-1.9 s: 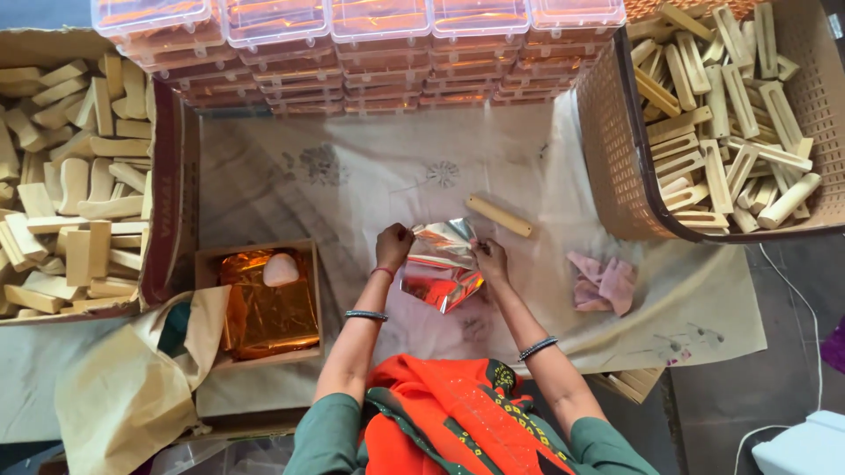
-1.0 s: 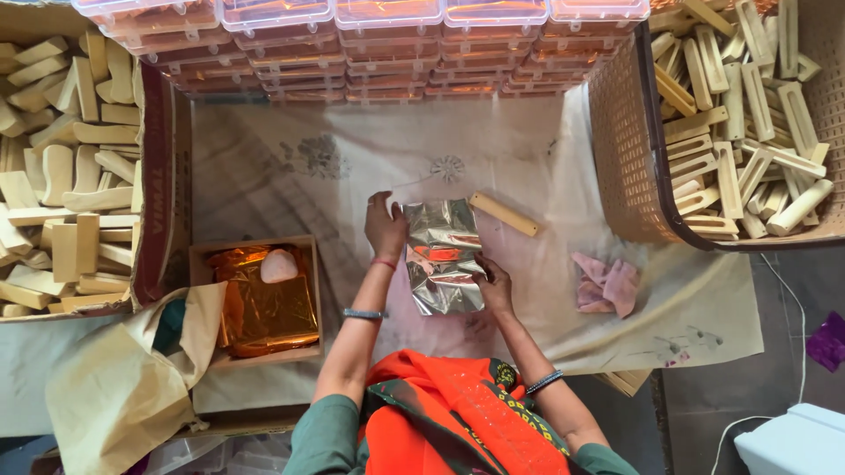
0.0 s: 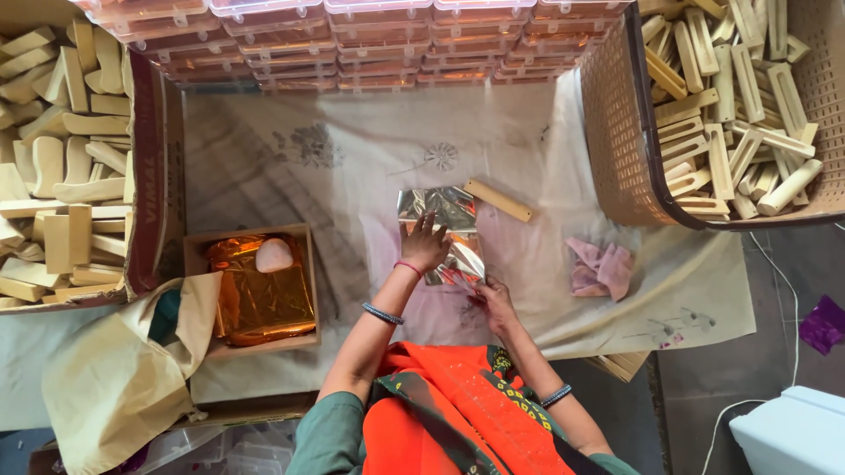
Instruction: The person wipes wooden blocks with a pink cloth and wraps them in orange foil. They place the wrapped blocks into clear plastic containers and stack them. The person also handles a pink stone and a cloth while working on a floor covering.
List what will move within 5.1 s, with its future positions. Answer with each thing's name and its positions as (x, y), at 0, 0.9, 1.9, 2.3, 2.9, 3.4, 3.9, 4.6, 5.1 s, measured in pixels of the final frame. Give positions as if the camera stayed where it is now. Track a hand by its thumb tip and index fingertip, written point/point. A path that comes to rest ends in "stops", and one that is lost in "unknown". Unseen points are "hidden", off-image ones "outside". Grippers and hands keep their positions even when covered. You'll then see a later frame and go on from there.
flat wooden block with holes: (498, 201) (498, 201) (456, 212) (427, 211) stops
left hand: (451, 239)/(445, 225) (458, 261)/(447, 222) (455, 266)/(448, 228) (457, 266)/(446, 229) (455, 276)/(455, 243) (455, 274)/(451, 240) (450, 276)/(450, 242) (423, 231)/(426, 212) (424, 236)/(405, 199)
right hand: (472, 283)/(471, 277) (508, 242)/(511, 231) (469, 222)/(468, 203) (442, 221)/(432, 204) (440, 224)/(427, 203) stops

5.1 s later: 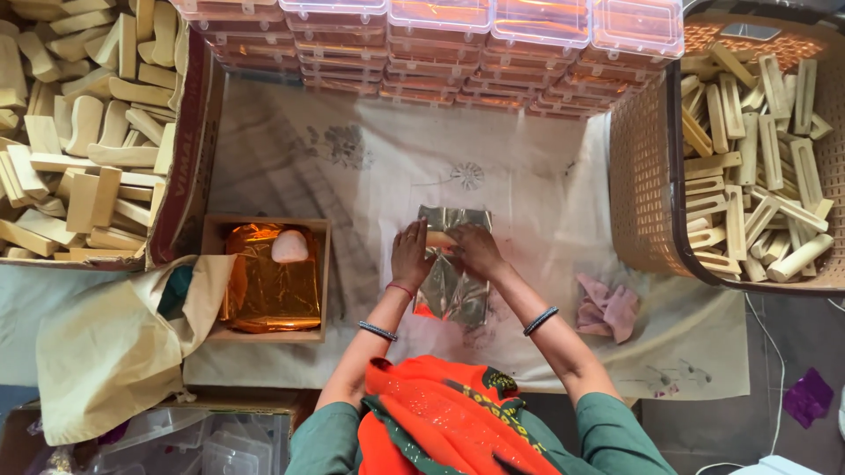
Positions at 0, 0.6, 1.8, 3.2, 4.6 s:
left hand: (436, 256)/(423, 218) (431, 246)/(440, 229) (431, 240)/(422, 218) (432, 253)/(425, 253) (429, 248)/(431, 232)
right hand: (450, 250)/(445, 229) (450, 243)/(448, 224) (469, 253)/(467, 247) (467, 254)/(466, 246) (477, 263)/(472, 251)

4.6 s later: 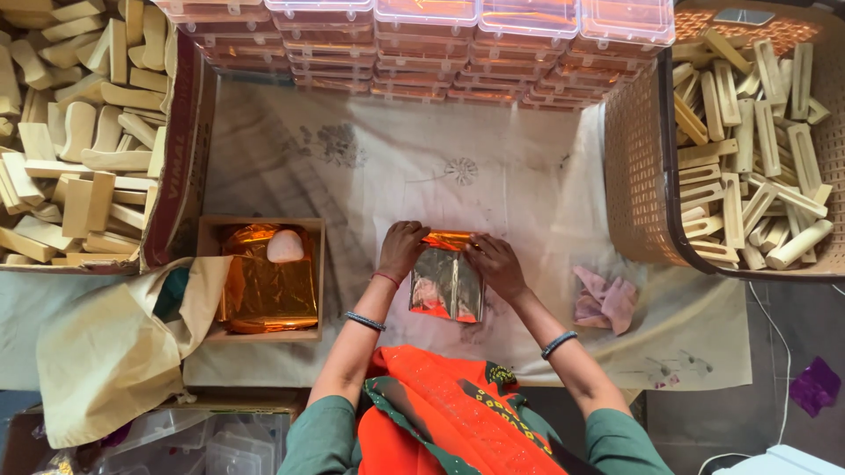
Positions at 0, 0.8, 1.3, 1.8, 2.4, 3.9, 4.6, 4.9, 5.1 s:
orange and silver foil sheet: (448, 274) (446, 274) (446, 272) (447, 272) (453, 263) (475, 257) (474, 238) stops
left hand: (426, 246)/(428, 230) (424, 248)/(427, 231) (424, 245)/(423, 228) (423, 247)/(418, 230) (461, 293)/(458, 271) (456, 229)/(460, 226) (460, 232)/(459, 222) (459, 238)/(457, 226) (462, 240)/(459, 228)
right hand: (474, 260)/(469, 248) (471, 252)/(471, 234) (470, 253)/(469, 231) (474, 248)/(471, 232) (481, 247)/(482, 232) (491, 242)/(491, 226) (484, 245)/(480, 228) stops

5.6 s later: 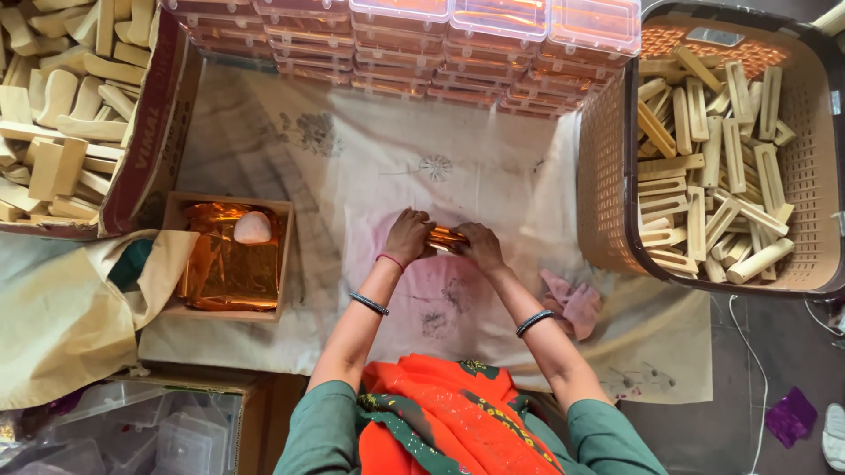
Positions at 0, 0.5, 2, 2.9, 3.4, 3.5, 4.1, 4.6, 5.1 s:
orange and silver foil sheet: (445, 239) (443, 242) (435, 262) (429, 279) (421, 282) (423, 278) (521, 190) (531, 187) (538, 189)
left hand: (431, 248)/(433, 229) (425, 248)/(431, 233) (416, 261)/(418, 252) (410, 282)/(413, 270) (407, 306)/(401, 290) (412, 315)/(407, 302) (404, 320)/(401, 307) (403, 320)/(400, 307) (431, 273)/(426, 269)
right hand: (452, 246)/(453, 230) (455, 246)/(453, 229) (449, 269)/(449, 258) (445, 284)/(443, 268) (440, 297)/(439, 277) (442, 294)/(440, 272) (520, 212)/(533, 200) (524, 208)/(543, 197) (513, 265)/(530, 248)

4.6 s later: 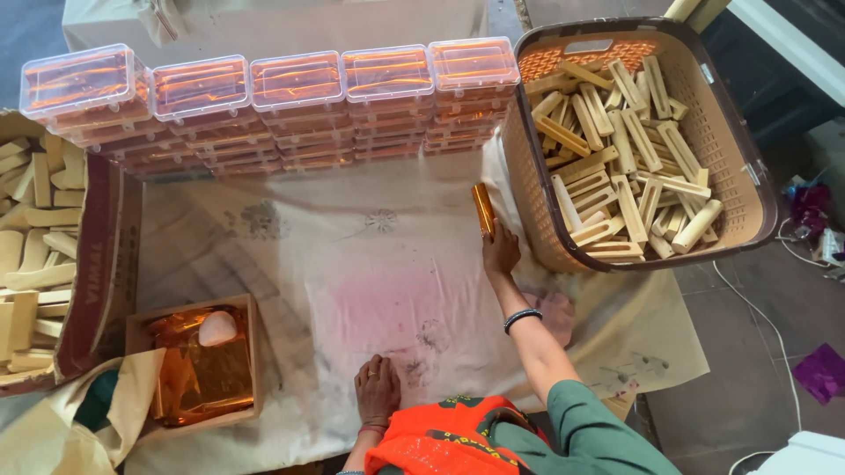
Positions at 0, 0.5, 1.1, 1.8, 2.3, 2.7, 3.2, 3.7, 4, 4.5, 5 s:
white block: hidden hidden hidden hidden hidden hidden hidden hidden (620, 209) (621, 200) (583, 200)
left hand: (394, 370)/(387, 358) (410, 316)/(406, 314) (403, 293)/(408, 305) (403, 292)/(410, 305) (399, 290)/(407, 303) (401, 289)/(408, 302) stops
right hand: (484, 231)/(499, 217) (489, 288)/(500, 267) (626, 194)/(626, 190) (591, 239)/(574, 197) (558, 189)/(569, 185) (572, 174)/(579, 174) (568, 166)/(566, 175) (603, 258)/(589, 229) (616, 202)/(623, 193) (626, 202)/(624, 182) (682, 196)/(688, 168)

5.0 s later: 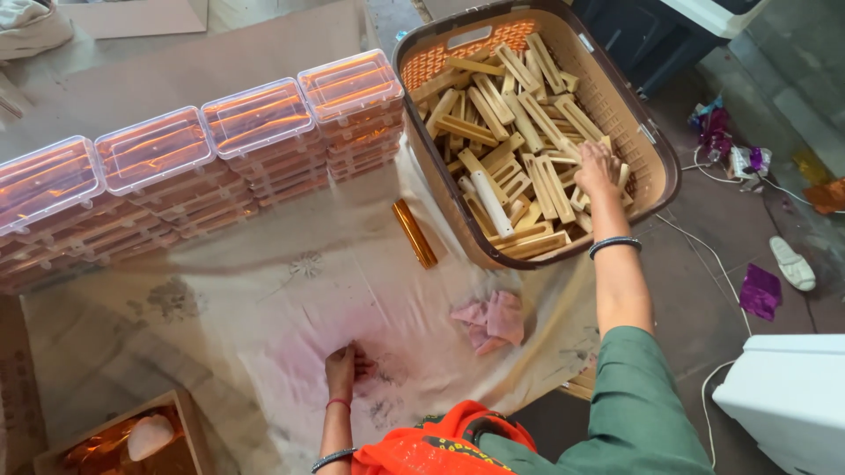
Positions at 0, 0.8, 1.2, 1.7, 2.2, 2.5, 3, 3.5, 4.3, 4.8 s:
grooved wooden block: hidden hidden (522, 124) (412, 280) (366, 358) (364, 353) (375, 349) stops
second grooved wooden block: hidden hidden hidden (448, 293) (406, 314) (403, 317) (400, 340) (381, 350) (387, 347) (414, 321)
left hand: (350, 341)/(362, 351) (351, 346)/(363, 356) (354, 346)/(365, 359) (367, 334)/(367, 327) (355, 347)/(367, 339) (350, 350)/(372, 347) (364, 348)/(378, 341) (374, 349)/(382, 338) (373, 349)/(388, 339) (364, 347)/(381, 341)
right hand: (586, 169)/(584, 141) (555, 141)/(558, 120) (537, 151)/(537, 142) (448, 308)/(446, 285) (389, 303)/(389, 294) (395, 308)/(390, 292) (399, 323)/(390, 313) (383, 360)/(380, 326) (384, 340)/(385, 317) (417, 309)/(415, 290)

